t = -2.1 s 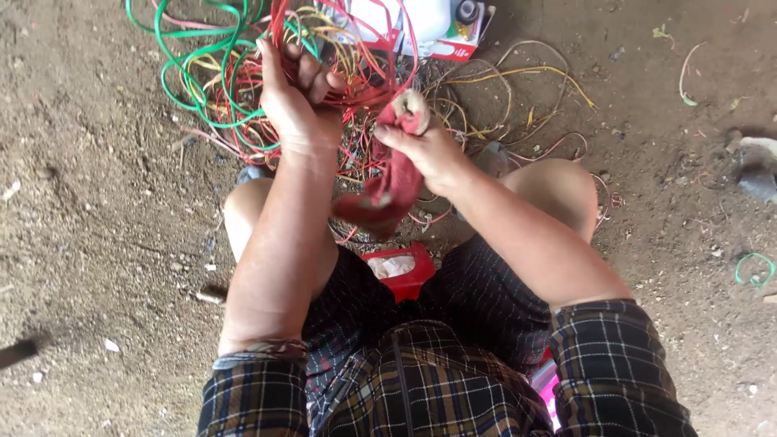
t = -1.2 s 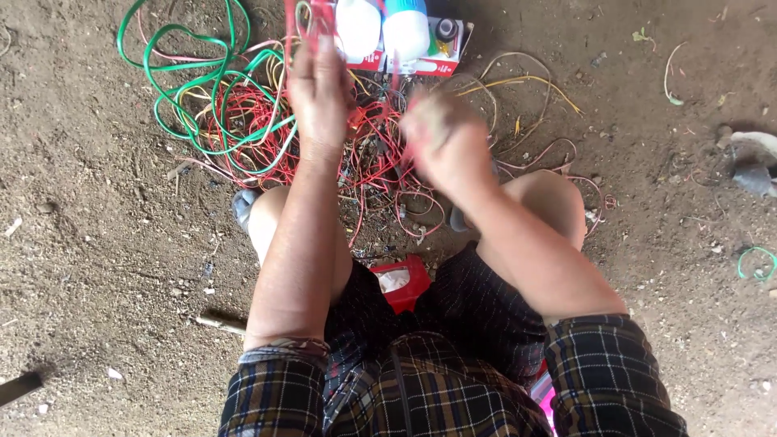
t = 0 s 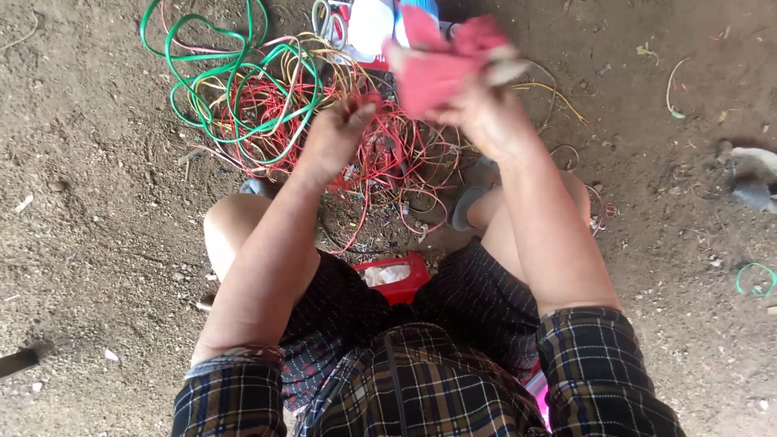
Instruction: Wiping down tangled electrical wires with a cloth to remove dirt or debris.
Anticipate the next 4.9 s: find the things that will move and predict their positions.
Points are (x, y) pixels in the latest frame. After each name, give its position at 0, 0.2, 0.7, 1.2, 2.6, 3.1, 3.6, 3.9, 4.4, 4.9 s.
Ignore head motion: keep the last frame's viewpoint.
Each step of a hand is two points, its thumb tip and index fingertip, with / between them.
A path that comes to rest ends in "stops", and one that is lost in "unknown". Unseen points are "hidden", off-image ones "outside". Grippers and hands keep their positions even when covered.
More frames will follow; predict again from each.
red cloth with beige patches: (447, 67) (415, 103) (416, 132) (461, 100) (452, 101) (489, 79) (383, 150) (387, 159) (433, 122) (416, 157)
coil of red wire: (382, 115) (377, 153) (370, 133) (386, 123) (385, 154) (358, 106) (356, 134) (349, 152) (387, 141) (395, 175)
left hand: (370, 105)/(378, 111) (386, 139)/(395, 140) (353, 109)/(353, 122) (346, 104)/(321, 75) (359, 117)/(355, 109) (307, 83)/(309, 87) (366, 127)/(351, 78) (344, 127)/(359, 110) (345, 116)/(346, 103) (373, 148)/(356, 145)
right hand: (461, 81)/(446, 66) (403, 136)/(413, 79) (415, 134)/(399, 114) (426, 98)/(431, 87) (433, 113)/(436, 101) (467, 75)/(474, 60) (386, 146)/(384, 141) (384, 157)/(379, 158) (392, 156)/(390, 150) (415, 166)/(400, 137)

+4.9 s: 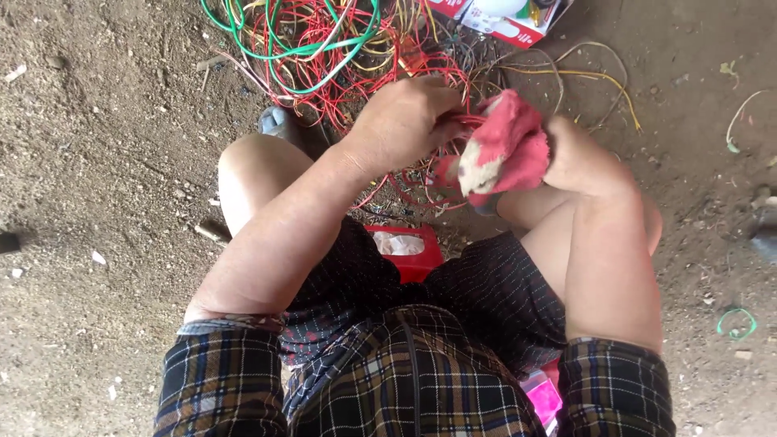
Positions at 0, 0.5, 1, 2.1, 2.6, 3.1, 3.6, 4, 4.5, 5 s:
red cloth with beige patches: (501, 148) (593, 122) (484, 220) (516, 201) (498, 202) (519, 157) (441, 124) (433, 134) outside (315, 9)
coil of red wire: (449, 152) (415, 67) (451, 98) (551, 48) (523, 58) stops
left hand: (461, 128)/(444, 120) (401, 65)/(395, 53) (452, 81)/(460, 78) (546, 26)/(556, 20) (509, 19)/(523, 8) (423, 233)/(426, 209) (436, 162)/(423, 102) (430, 140)/(430, 111) (361, 1)/(372, 3) (333, 19)/(335, 17)
right hand: (499, 159)/(489, 119) (598, 130)/(598, 94) (573, 197)/(506, 215) (561, 187)/(549, 164) (529, 201)/(522, 164) (564, 164)/(565, 125) (478, 154)/(467, 99) (452, 148)/(461, 113) (608, 301)/(623, 288) (592, 415)/(608, 400)

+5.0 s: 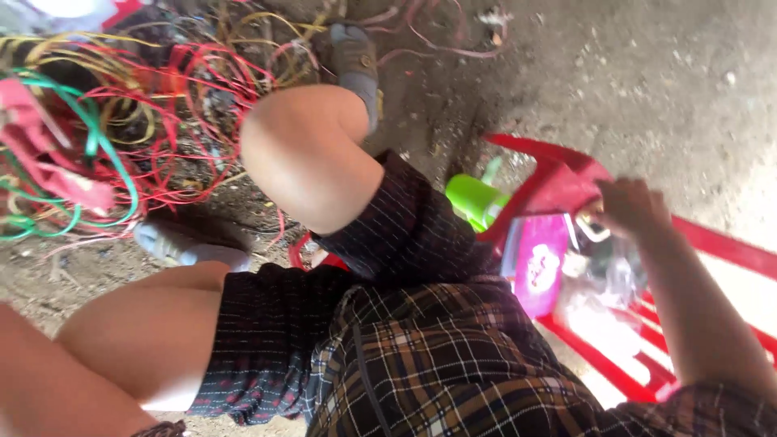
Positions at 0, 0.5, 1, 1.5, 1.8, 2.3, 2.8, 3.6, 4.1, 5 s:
small gold device with screen: (591, 226) (589, 214) (588, 215) (584, 210) (582, 211) (593, 212) (589, 228) (574, 241) (435, 329) hidden
left hand: (25, 161)/(27, 155) outside outside outside outside outside outside outside (167, 283)/(142, 271) (109, 243)/(105, 226)
right hand: (583, 211)/(590, 181) (574, 230)/(618, 181) (572, 230)/(617, 189) (587, 227)/(593, 186) (574, 231)/(597, 179) (603, 223)/(609, 179) (597, 238)/(615, 198) (592, 237)/(623, 190) outside (218, 135)/(218, 108)

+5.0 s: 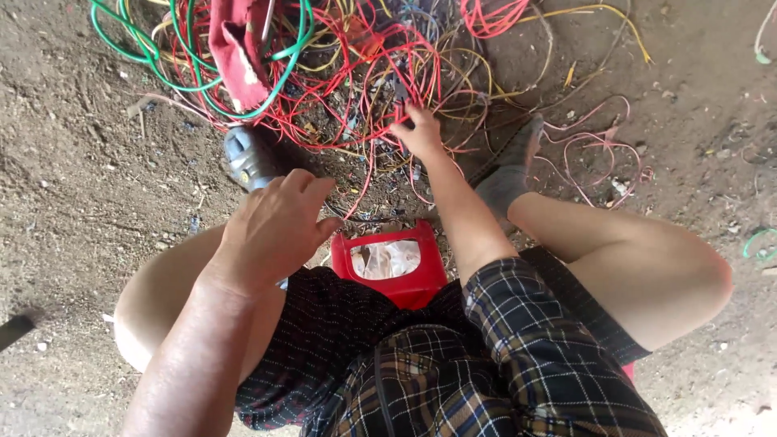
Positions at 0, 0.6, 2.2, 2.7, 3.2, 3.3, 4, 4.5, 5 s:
red cloth with beige patches: (239, 51) (239, 51) (239, 51) (239, 51) (239, 51) (239, 51) (240, 36) outside (560, 130)
red wire with red socket end: (391, 85) (341, 139) hidden hidden (488, 157) (463, 143) (379, 207) (393, 176) (397, 185)
left hand: (340, 218)/(331, 191) (343, 256)/(315, 205) (316, 276)/(319, 274) (363, 326)/(350, 307) (392, 368)/(417, 330) (387, 334)/(399, 344) (274, 306)/(296, 304) (355, 307)/(367, 297) (398, 258)/(412, 254)
right hand: (390, 129)/(404, 107) (319, 208)/(317, 215) unknown

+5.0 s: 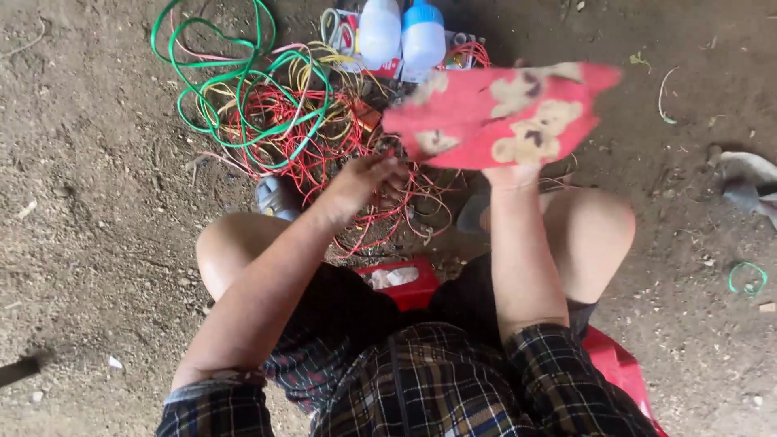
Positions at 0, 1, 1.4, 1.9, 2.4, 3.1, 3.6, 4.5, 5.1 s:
red cloth with beige patches: (500, 115) (439, 170) (475, 140) (447, 167) (495, 115) (597, 92) (597, 93) (507, 105) (514, 97)
red wire with red socket end: (395, 188) (421, 92) (409, 87) (445, 99) (456, 140) (509, 158) (515, 157) (439, 121) (460, 148)
left hand: (393, 159)/(403, 169) (463, 95)/(473, 101) (415, 62)/(419, 60) (456, 153)/(476, 110) (450, 156)/(467, 135) (413, 196)/(411, 201) (443, 184)/(442, 188) (416, 101)/(428, 104) (459, 160)/(441, 175)
right hand: (549, 108)/(545, 72) (446, 131)/(438, 122) (489, 104)/(487, 103) (438, 140)/(439, 143) (504, 86)/(494, 76) (650, 64)/(620, 51) (662, 73)/(601, 81) (540, 66)/(517, 61) (561, 51)/(541, 50)

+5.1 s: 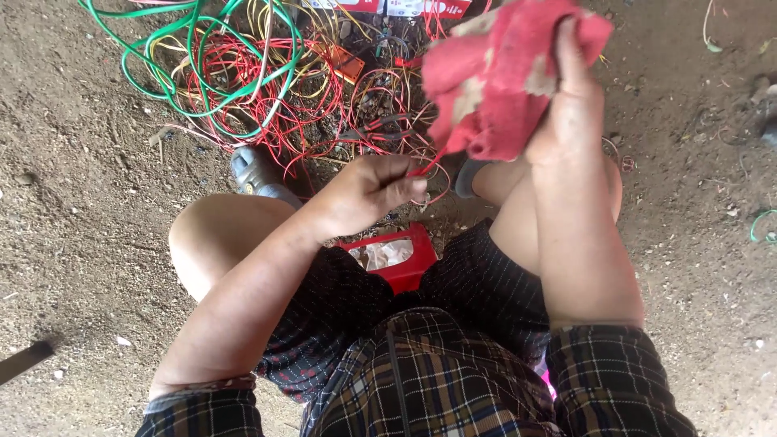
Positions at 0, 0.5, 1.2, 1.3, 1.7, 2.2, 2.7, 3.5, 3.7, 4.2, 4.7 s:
red cloth with beige patches: (504, 79) (614, 56) (495, 103) (483, 108) (502, 84) (591, 66) (547, 74) (427, 167) (422, 156) (430, 146) (449, 122)
red wire with red socket end: (427, 165) (369, 112) (374, 142) (349, 99) (416, 148) (379, 113) (357, 61) (385, 118) (390, 117) (338, 103) (374, 156)
left hand: (424, 186)/(404, 201) (213, 173)/(221, 150) (283, 79)/(330, 84) (361, 104)/(387, 112) (413, 157)/(416, 172) (302, 147)/(305, 185) (205, 76)/(226, 84) (397, 132)/(404, 132) (416, 141)/(401, 135) (343, 92)/(357, 105) (354, 164)/(363, 207)
right hand: (567, 26)/(542, 14) (706, 4)/outside (533, 68)/(529, 41) (518, 69)/(513, 43) (557, 43)/(539, 30) (670, 16)/(632, 0) (589, 42)/(595, 29) (401, 142)/(413, 132) (404, 182)/(430, 170) (424, 170)/(450, 163) (461, 182)/(455, 165)

